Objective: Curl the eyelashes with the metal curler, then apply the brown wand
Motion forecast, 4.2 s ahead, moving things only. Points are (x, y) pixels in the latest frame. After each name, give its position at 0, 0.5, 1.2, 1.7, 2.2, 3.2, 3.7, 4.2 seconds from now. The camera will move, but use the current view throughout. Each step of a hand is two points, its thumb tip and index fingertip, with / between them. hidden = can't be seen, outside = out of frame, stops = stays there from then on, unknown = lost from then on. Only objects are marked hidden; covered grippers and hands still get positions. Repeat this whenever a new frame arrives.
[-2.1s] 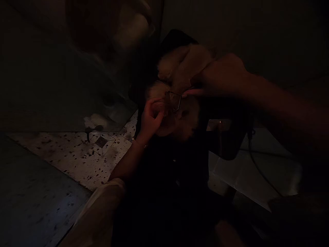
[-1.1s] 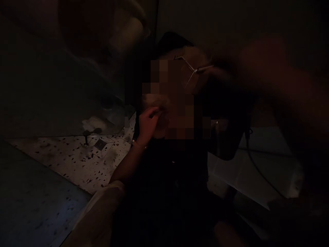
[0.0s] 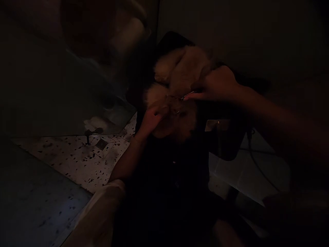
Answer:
metal grooming rake with brown wooden handle: (188, 95) (245, 40) (190, 96) (192, 86) (182, 118) (189, 126) (194, 129) (207, 122)
left hand: (166, 110)/(167, 109) (162, 109)/(159, 114) (164, 111)/(165, 115) (157, 112)/(162, 109) (160, 132)/(164, 131) (172, 114)/(172, 113) (175, 113)/(177, 115) (172, 109)/(175, 110)
right hand: (184, 99)/(192, 89) (239, 39)/(234, 54) (187, 102)/(196, 86) (195, 91)/(201, 79) (191, 125)/(177, 112) (198, 134)/(189, 122) (205, 142)/(194, 125) (215, 139)/(208, 120)

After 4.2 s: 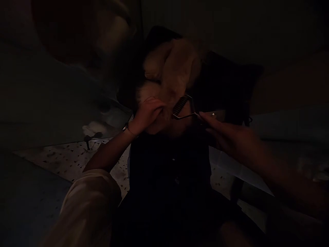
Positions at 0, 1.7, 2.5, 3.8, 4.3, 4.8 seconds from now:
metal grooming rake with brown wooden handle: (198, 115) (194, 127) (161, 82) (179, 77) (168, 82) (173, 80)
left hand: (164, 106)/(167, 107) (154, 103)/(162, 102) (151, 100)/(150, 100) (156, 107)/(157, 103) (156, 106)/(155, 105) (129, 93)/(128, 103)
right hand: (208, 131)/(199, 113) (203, 139)/(195, 125) (155, 104)/(163, 103) (163, 98)/(172, 100) (155, 102)/(167, 105) (158, 101)/(168, 103)

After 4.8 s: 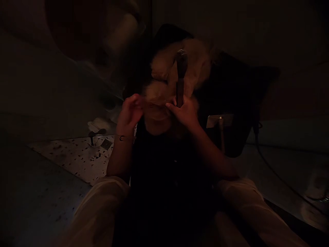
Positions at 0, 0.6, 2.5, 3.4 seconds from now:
metal grooming rake with brown wooden handle: (180, 81) (184, 80) (247, 123) (254, 98)
left hand: (135, 92)/(133, 102) (164, 107)/(163, 106) (215, 110)/(215, 98) (218, 145)/(216, 142)
right hand: (164, 102)/(174, 104) (165, 103)/(176, 104) (240, 126)/(234, 124) (251, 105)/(254, 102)

